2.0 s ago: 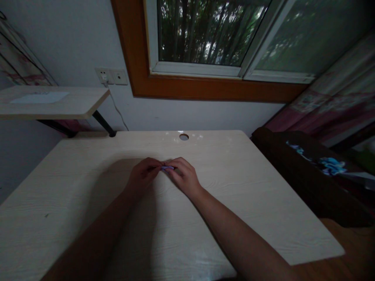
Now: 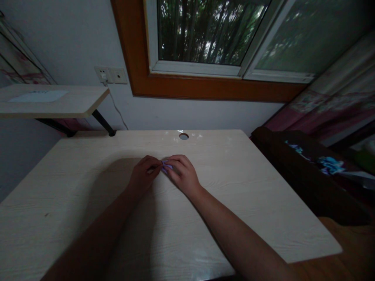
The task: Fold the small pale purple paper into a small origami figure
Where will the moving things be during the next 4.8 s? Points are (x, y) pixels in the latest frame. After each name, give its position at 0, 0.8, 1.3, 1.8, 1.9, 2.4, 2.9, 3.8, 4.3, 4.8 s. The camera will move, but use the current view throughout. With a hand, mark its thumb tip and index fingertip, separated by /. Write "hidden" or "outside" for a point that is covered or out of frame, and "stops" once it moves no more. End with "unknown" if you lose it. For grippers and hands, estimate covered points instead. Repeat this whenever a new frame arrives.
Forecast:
right hand: (167, 169)/(164, 164) (168, 169)/(165, 168) (169, 167)/(168, 166) (167, 169)/(166, 166) (167, 169)/(167, 165) (172, 165)/(172, 160) (169, 167)/(169, 161) (169, 166)/(168, 161) (173, 163)/(170, 159) (169, 166)/(166, 166)

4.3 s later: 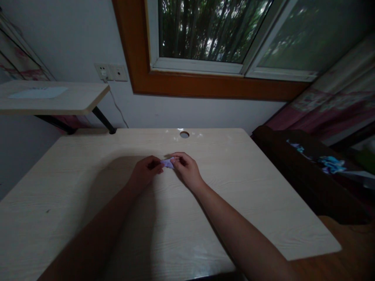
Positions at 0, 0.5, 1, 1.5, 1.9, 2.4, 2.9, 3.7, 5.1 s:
right hand: (173, 160)/(171, 157) (169, 164)/(166, 164) (168, 166)/(166, 166) (170, 166)/(167, 165) (169, 166)/(168, 162) (169, 165)/(172, 159) (168, 166)/(171, 158) (174, 160)/(181, 153) (173, 159)/(174, 159)

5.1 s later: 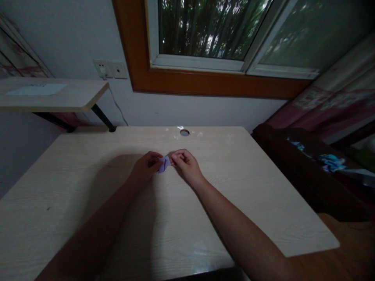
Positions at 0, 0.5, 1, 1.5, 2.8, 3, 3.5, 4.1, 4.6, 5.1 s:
right hand: (174, 157)/(174, 157) (170, 161)/(172, 158) (169, 163)/(173, 159) (170, 161)/(170, 162) (170, 162)/(169, 161) (170, 162)/(169, 162) (172, 162)/(169, 161) (175, 161)/(171, 161) (170, 164)/(168, 161) (171, 163)/(169, 162)

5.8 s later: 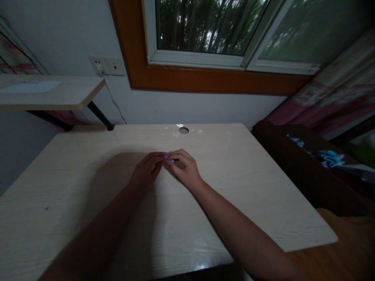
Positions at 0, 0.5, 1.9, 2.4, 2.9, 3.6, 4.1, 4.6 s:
left hand: (163, 163)/(166, 161) (162, 164)/(165, 162) (160, 161)/(161, 158) (160, 161)/(161, 159) (158, 159)/(159, 157) (160, 161)/(161, 159) (159, 158)/(159, 156) (164, 163)/(161, 159)

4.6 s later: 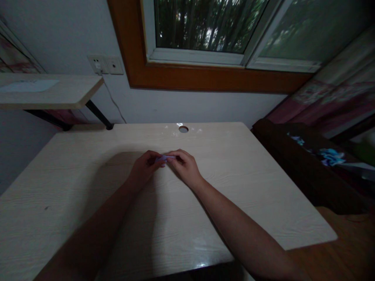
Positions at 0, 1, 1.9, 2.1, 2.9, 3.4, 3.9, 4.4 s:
small pale purple origami paper: (165, 158) (164, 163) (164, 162) (164, 160) (165, 163) (166, 167) (166, 166) (165, 164)
left hand: (164, 162)/(160, 158) (166, 163)/(163, 165) (165, 161)/(166, 166) (164, 158)/(165, 164) (167, 163)/(168, 169) stops
right hand: (169, 159)/(166, 156) (168, 160)/(170, 157) (172, 155)/(173, 150) (168, 158)/(168, 158) (169, 158)/(168, 160) stops

